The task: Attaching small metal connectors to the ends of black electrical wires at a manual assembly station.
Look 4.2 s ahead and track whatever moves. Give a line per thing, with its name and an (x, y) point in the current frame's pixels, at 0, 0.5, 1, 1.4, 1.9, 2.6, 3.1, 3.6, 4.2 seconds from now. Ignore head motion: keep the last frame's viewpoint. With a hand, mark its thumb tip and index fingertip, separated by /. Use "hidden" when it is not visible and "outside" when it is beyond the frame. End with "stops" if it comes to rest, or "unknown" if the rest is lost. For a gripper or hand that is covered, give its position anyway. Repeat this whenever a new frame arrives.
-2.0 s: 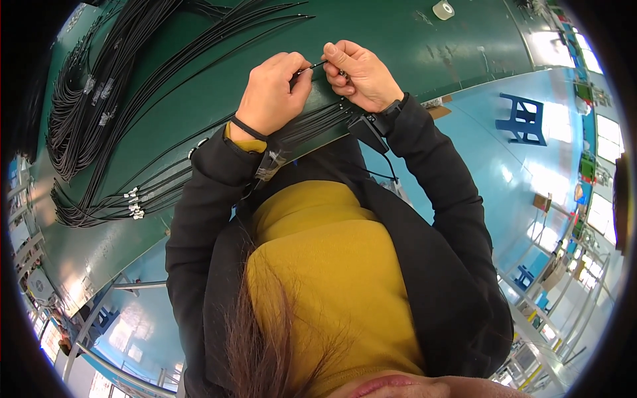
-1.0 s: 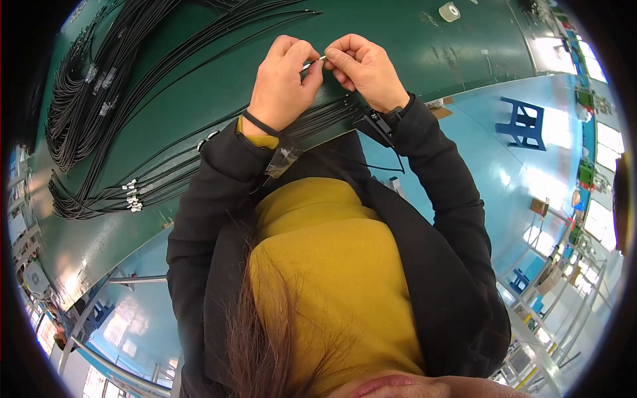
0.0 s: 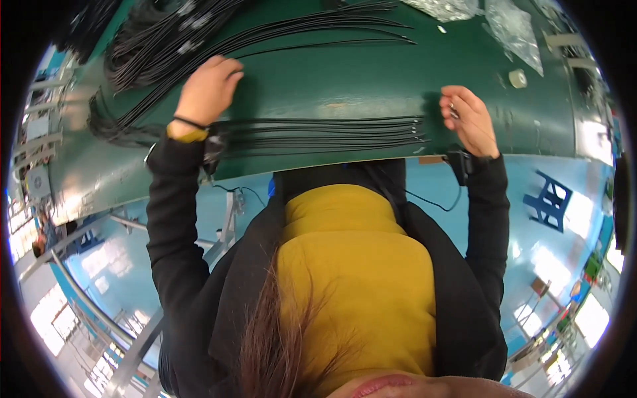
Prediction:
black wire: (267, 61) (274, 65) (293, 68) (289, 71) (288, 74) (292, 84) (288, 85) (287, 85) (275, 85)
handful of small metal connectors: (454, 111) (430, 84) (441, 93) (435, 95) (433, 97) (429, 101) (427, 104) (431, 106) hidden
left hand: (236, 76)/(237, 69) (384, 69)/(384, 60) (393, 73)/(395, 68) (389, 82)/(393, 75) (387, 89)/(391, 84) (406, 80)/(405, 74) stops
right hand: (448, 91)/(440, 94) (435, 72)/(423, 76) (423, 87)/(422, 88) (418, 93)/(423, 88) (416, 96)/(422, 91) (437, 79)/(421, 81) (435, 80)/(420, 82) (430, 76)/(421, 84) (419, 77)/(413, 88)

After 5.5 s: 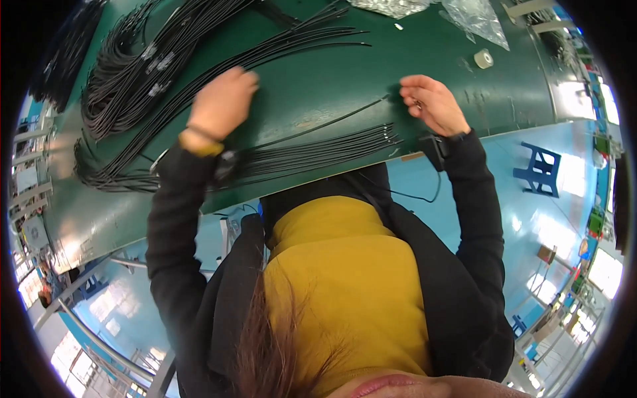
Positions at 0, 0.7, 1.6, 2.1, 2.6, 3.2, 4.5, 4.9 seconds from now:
black wire: hidden (247, 92) (245, 106) (243, 108) (245, 108) (209, 109) hidden hidden
left hand: (242, 94)/(242, 89) (357, 74)/(362, 70) (368, 82)/(366, 79) (363, 82)/(365, 78) (364, 90)/(367, 87) (330, 89)/(330, 86) (212, 93)/(211, 88) (232, 106)/(227, 101)
right hand: (406, 92)/(401, 93) (384, 80)/(382, 76) (403, 69)/(392, 68) (400, 69)/(389, 72) (378, 72)/(373, 80) (391, 75)/(389, 79) outside outside

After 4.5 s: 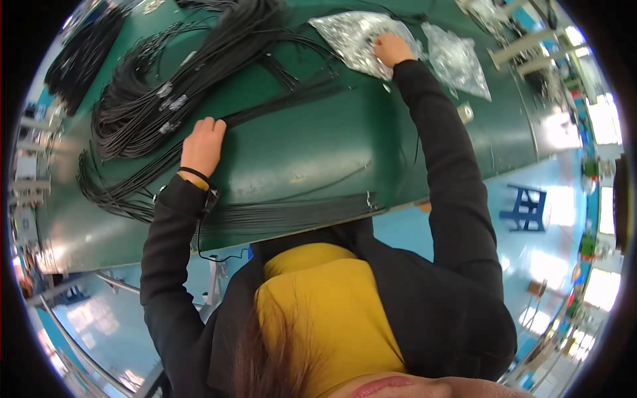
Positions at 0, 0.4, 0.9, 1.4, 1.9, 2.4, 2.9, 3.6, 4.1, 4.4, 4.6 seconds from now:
black wire: hidden hidden hidden hidden (224, 144) (232, 168) (234, 168) (236, 170) (237, 167) (237, 174) (238, 176)
handful of small metal connectors: hidden hidden (395, 63) (401, 133) (377, 148) (377, 143) (375, 150) (372, 156) (366, 151) (371, 155) (368, 167)
left hand: (219, 135)/(219, 130) (237, 151)/(233, 146) (222, 185)/(226, 180) (205, 141)/(209, 139) (315, 109)/(312, 103) (336, 134)/(334, 129) (340, 145)/(341, 140) (344, 149)/(348, 143) (340, 157)/(344, 150) (343, 151)/(345, 144) (347, 151)/(349, 142)
right hand: (369, 44)/(375, 43) (370, 46)/(374, 45) (393, 46)/(387, 48) (395, 115)/(391, 118) (372, 128)/(363, 129) (373, 125)/(366, 126) (370, 130)/(361, 132) (370, 141)/(360, 137) (354, 150)/(349, 145) (368, 137)/(360, 139) (360, 142)/(356, 147)

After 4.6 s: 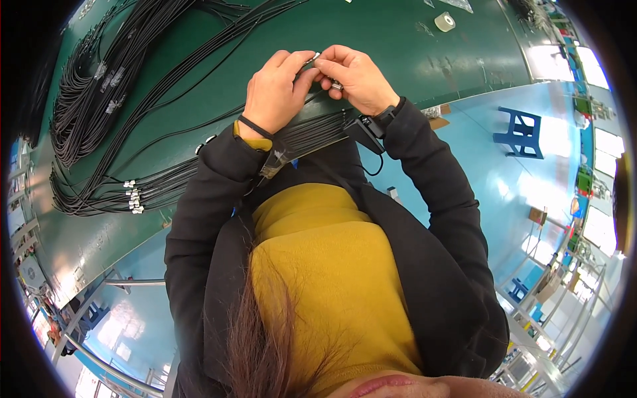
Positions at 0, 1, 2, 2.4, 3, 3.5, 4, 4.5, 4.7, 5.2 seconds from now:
black wire: (189, 129) (167, 139) hidden hidden hidden hidden hidden hidden hidden hidden
black wire: hidden hidden (178, 120) (179, 134) (178, 133) (183, 131) (185, 128) (161, 136) (161, 142) (166, 136)
handful of small metal connectors: (336, 85) hidden (349, 64) (334, 65) (330, 76) (330, 74) hidden hidden hidden hidden
left hand: (308, 70)/(308, 60) (160, 144)/(156, 143) (270, 71)/(266, 62) (276, 73)/(278, 67) (282, 73)/(289, 67) (294, 71)/(291, 66) (294, 74)/(293, 71) (303, 87)/(302, 80) (299, 77)/(293, 73) (309, 64)/(302, 62)
right hand: (321, 58)/(318, 65) (351, 51)/(354, 57) (336, 41)/(329, 47) (319, 44)/(319, 51) (303, 57)/(307, 63) (323, 53)/(311, 56) (313, 68)/(317, 63) (322, 72)/(324, 73) (314, 56)/(321, 66) (316, 41)/(320, 54)

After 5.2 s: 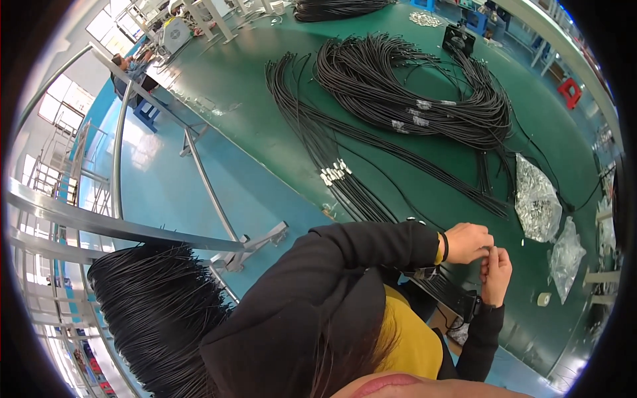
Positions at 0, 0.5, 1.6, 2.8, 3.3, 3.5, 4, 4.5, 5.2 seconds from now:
black wire: hidden hidden hidden (388, 179) (418, 193) (420, 202) (424, 202) (426, 207) (428, 209)
left hand: (483, 254)/(481, 249) (439, 223)/(440, 222) (420, 177)/(423, 172) (394, 187)/(403, 185) (480, 238)/(482, 233) (480, 246)/(482, 242) (481, 249)/(483, 248) (488, 254)/(491, 250) (482, 258)/(487, 256)
right hand: (496, 247)/(489, 254) (495, 261)/(490, 267) (495, 261)/(490, 259) (492, 257)/(488, 260) (502, 253)/(497, 253) (501, 253)/(496, 254) (497, 259)/(493, 252) (504, 256)/(498, 252) (499, 256)/(493, 259)

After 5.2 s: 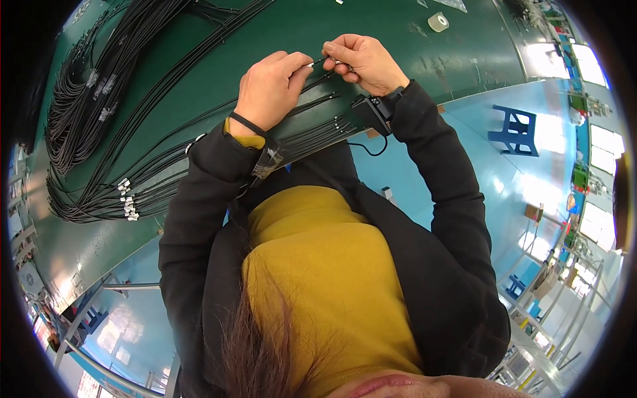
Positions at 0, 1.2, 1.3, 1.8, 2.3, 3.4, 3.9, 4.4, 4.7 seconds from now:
black wire: (194, 119) (184, 133) (168, 130) (150, 151) (184, 150) hidden hidden hidden hidden
black wire: hidden hidden hidden hidden (142, 133) (169, 115) (170, 115) (174, 134) (174, 139)
handful of small metal connectors: (347, 67) hidden hidden hidden (364, 60) (341, 62) (347, 62) (344, 65) hidden
left hand: (307, 70)/(309, 62) (296, 68)/(288, 66) (264, 78)/(257, 76) (128, 173)/(126, 169) (159, 119)/(157, 116) (290, 58)/(289, 54) (288, 57)/(288, 54) (283, 64)/(287, 61) (286, 64)/(289, 58)
right hand: (326, 45)/(325, 53) (316, 47)/(318, 53) (325, 41)/(327, 47) (336, 52)/(345, 54) (346, 44)/(341, 47) (328, 36)/(314, 40) (325, 42)/(312, 47) (326, 40)/(310, 46) (313, 44)/(303, 49)

